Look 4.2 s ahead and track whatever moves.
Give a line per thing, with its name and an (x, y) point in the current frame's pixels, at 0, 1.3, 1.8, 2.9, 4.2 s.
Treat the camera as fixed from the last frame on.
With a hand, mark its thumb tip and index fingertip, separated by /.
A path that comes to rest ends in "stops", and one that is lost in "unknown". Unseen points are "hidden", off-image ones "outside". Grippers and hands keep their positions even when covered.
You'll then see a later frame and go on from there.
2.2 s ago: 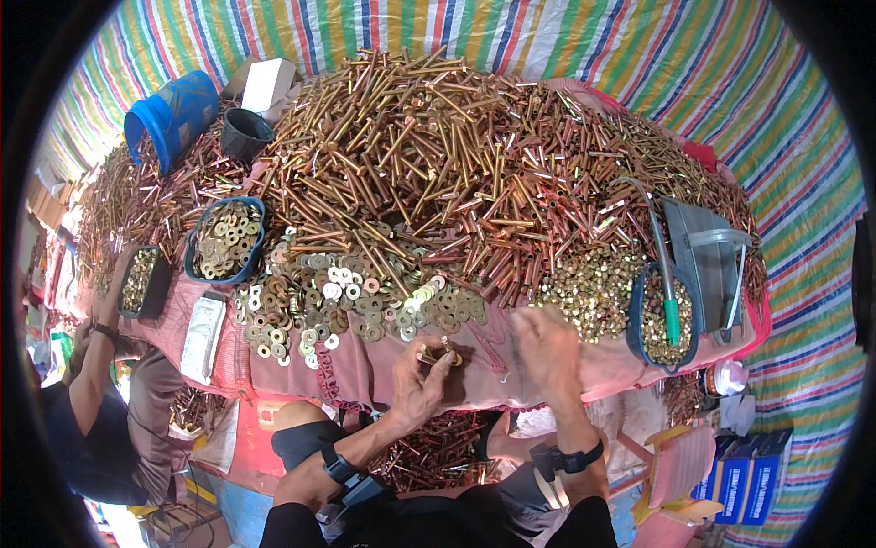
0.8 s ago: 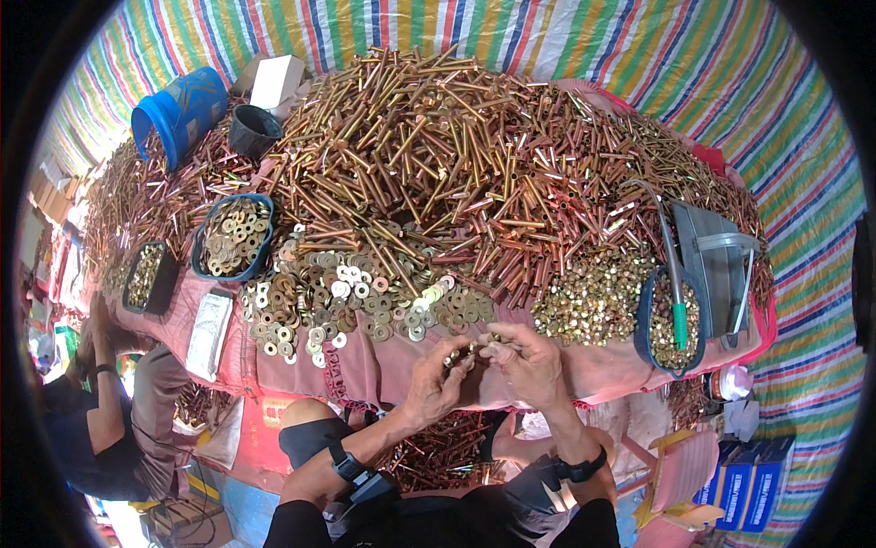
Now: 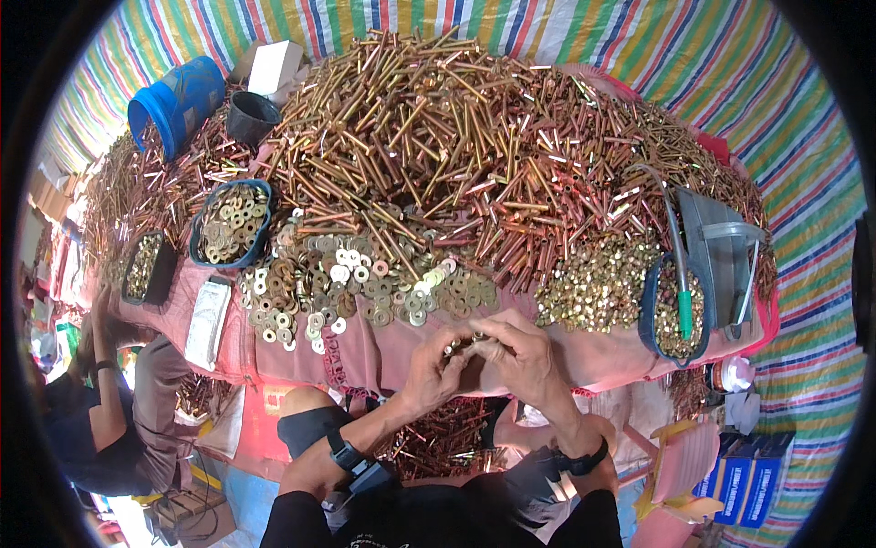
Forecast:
copper-colored metal sleeve: hidden hidden hidden (483, 279) (481, 297)
right hand: (470, 348)/(485, 333) (481, 355)/(486, 351) (489, 299)/(501, 296) (485, 290)/(492, 281) (470, 318)/(496, 263)

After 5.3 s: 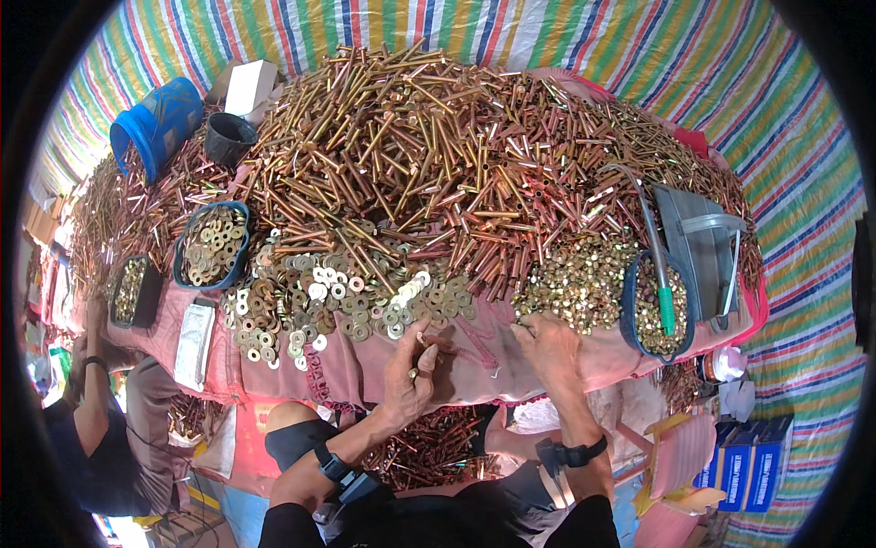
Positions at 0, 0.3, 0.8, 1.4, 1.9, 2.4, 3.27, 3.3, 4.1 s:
bunch of brass-colored anchor bolts: (418, 359) (420, 359) (426, 361) (433, 363) (434, 367) (432, 363) (401, 356) (401, 356) (432, 346)
small brass hex nut: hidden (506, 321) (503, 318) (446, 339) (445, 348) (443, 346) hidden hidden hidden
left hand: (434, 351)/(428, 321) (434, 350)/(432, 323) (437, 352)/(440, 326) (435, 365)/(444, 329) (437, 366)/(448, 335) (435, 369)/(447, 344) (426, 346)/(428, 326) (424, 342)/(424, 323) (444, 349)/(446, 336)
right hand: (519, 329)/(527, 324) (506, 329)/(512, 319) (496, 324)/(503, 312) (451, 344)/(443, 325) (444, 354)/(444, 338) (438, 359)/(451, 346) (464, 354)/(465, 351) (464, 352)/(466, 350) (465, 324)/(462, 331)

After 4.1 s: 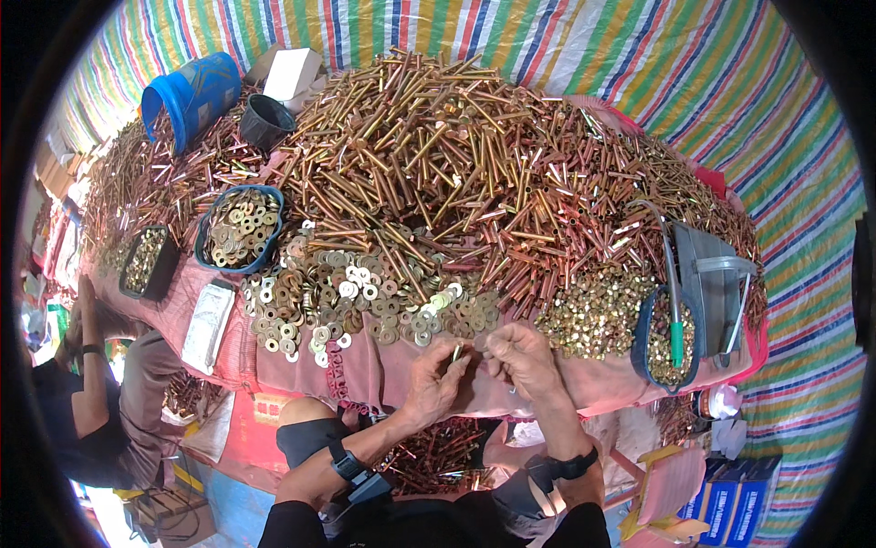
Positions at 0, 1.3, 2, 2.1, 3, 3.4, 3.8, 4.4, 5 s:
copper-colored metal sleeve: hidden (507, 287) (481, 338) (477, 337) hidden hidden hidden hidden hidden
small brass hex nut: hidden hidden hidden hidden hidden hidden (515, 320) (459, 352) (465, 357)
left hand: (466, 360)/(469, 347) (457, 362)/(459, 338) (461, 367)/(468, 347) (462, 369)/(467, 350) (458, 362)/(458, 340) (457, 359)/(453, 332) (461, 362)/(460, 337) (461, 370)/(460, 349) (457, 371)/(459, 358)
right hand: (492, 338)/(487, 344) (510, 312)/(505, 295) (477, 335)/(488, 318) (471, 342)/(486, 319) (536, 329)/(539, 318) (538, 325)/(537, 319) (514, 324)/(511, 318) (462, 359)/(459, 342) (452, 364)/(463, 349)

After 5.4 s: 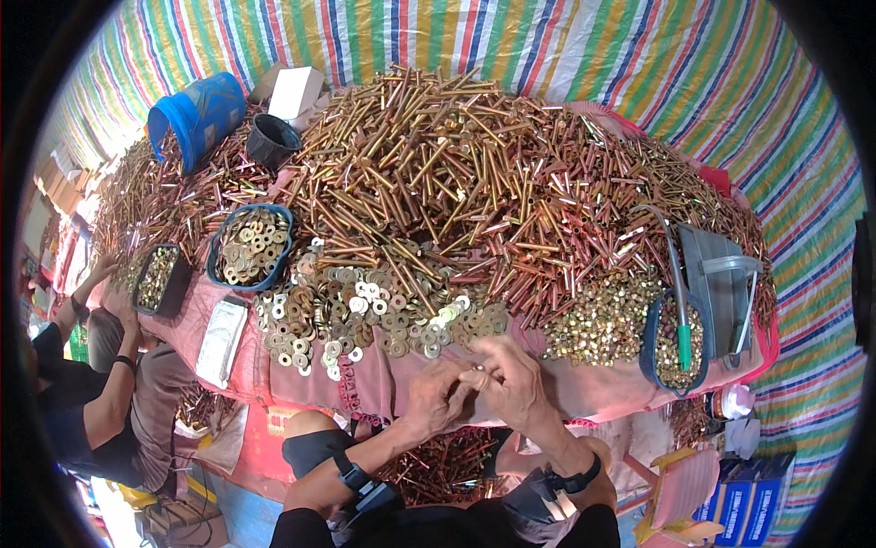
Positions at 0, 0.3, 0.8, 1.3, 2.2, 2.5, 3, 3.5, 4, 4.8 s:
bunch of brass-colored anchor bolts: (464, 379) (481, 409) (479, 431) (483, 429) hidden hidden hidden hidden hidden hidden
bunch of long brass-colored bolts: hidden hidden hidden hidden hidden hidden (395, 363) (404, 361) (399, 355) (432, 371)
left hand: (470, 382)/(468, 374) (487, 428)/(488, 406) (472, 428)/(473, 415) (465, 427)/(469, 414) (469, 430)/(462, 422) (469, 417)/(469, 403) (409, 355)/(413, 338) (417, 355)/(426, 347) (413, 351)/(423, 346) (435, 353)/(450, 359)
right hand: (464, 373)/(480, 366) (483, 353)/(493, 354) (441, 305)/(451, 295) (448, 254)/(452, 254) (413, 248)/(431, 247) (414, 263)/(427, 263) (413, 304)/(410, 299) (433, 276)/(448, 268) (446, 276)/(458, 273) (472, 352)/(466, 344)

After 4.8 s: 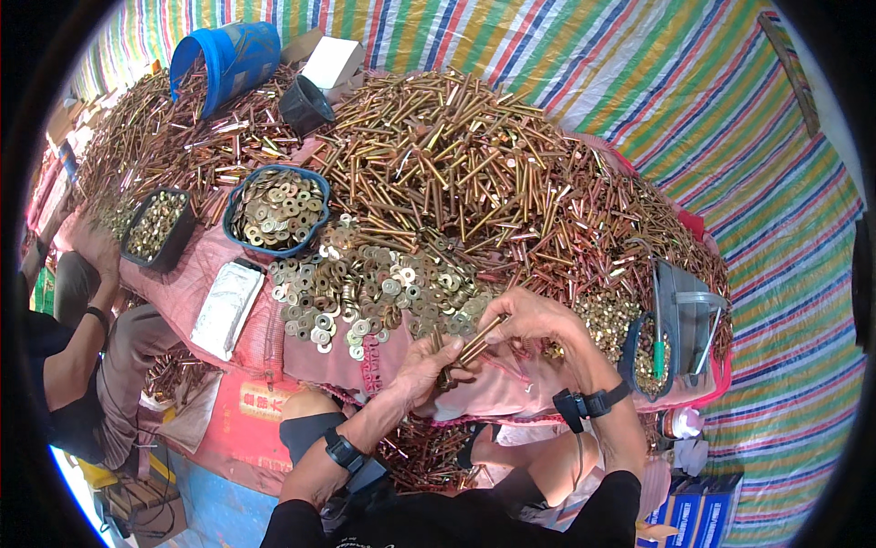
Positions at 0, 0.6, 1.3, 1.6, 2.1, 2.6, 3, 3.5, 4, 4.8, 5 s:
bunch of long brass-colored bolts: (452, 358) (477, 364) (468, 362) (458, 352) (456, 359) (462, 358) (460, 358) (460, 361) stops
flat metal washer: hidden hidden hidden hidden hidden (483, 320) (488, 346) (484, 352) (482, 358) stops
left hand: (459, 341)/(469, 348) (484, 375)/(497, 371) (481, 365)/(492, 365) (472, 351)/(479, 343) (476, 362)/(481, 350) (478, 365)/(483, 342) (482, 365)/(480, 357) stops
right hand: (492, 343)/(485, 336) (505, 317)/(503, 316) (514, 350)/(515, 343) (479, 367)/(479, 358) (507, 328)/(507, 320) (490, 317)/(495, 310) (495, 337)/(487, 339) (485, 347)/(483, 343) (523, 306)/(527, 298) (521, 314)/(527, 307) (522, 326)/(529, 304)

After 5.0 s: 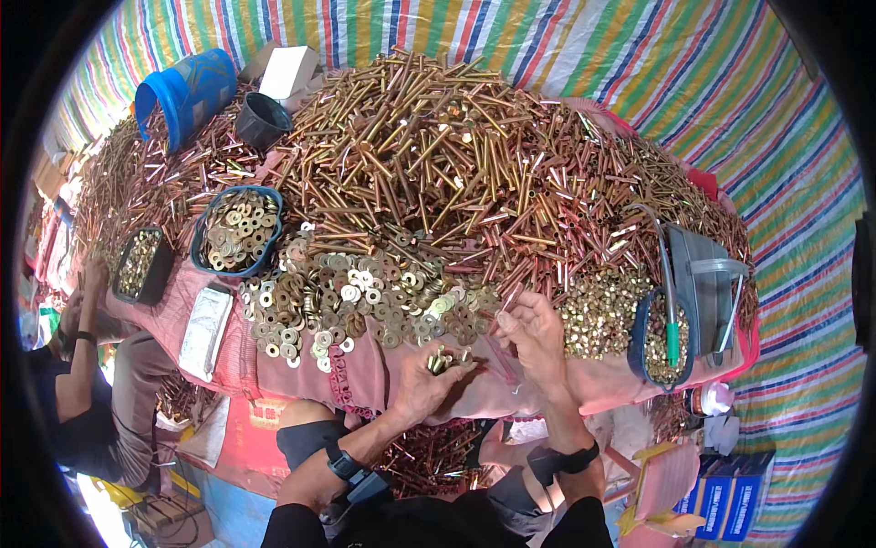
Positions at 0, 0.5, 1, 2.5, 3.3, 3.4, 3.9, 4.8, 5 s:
copper-colored metal sleeve: (506, 307) (469, 340) hidden hidden hidden hidden hidden hidden hidden
small brass hex nut: hidden hidden hidden (470, 340) (472, 347) (472, 347) (473, 349) (468, 355) (470, 358)
right hand: (501, 316)/(510, 290) (472, 351)/(475, 318) (533, 326)/(536, 314) (473, 349)/(471, 333) (473, 355)/(473, 341) (472, 357)/(474, 342) (474, 359)/(474, 340) (467, 364)/(472, 350) (464, 367)/(472, 353)

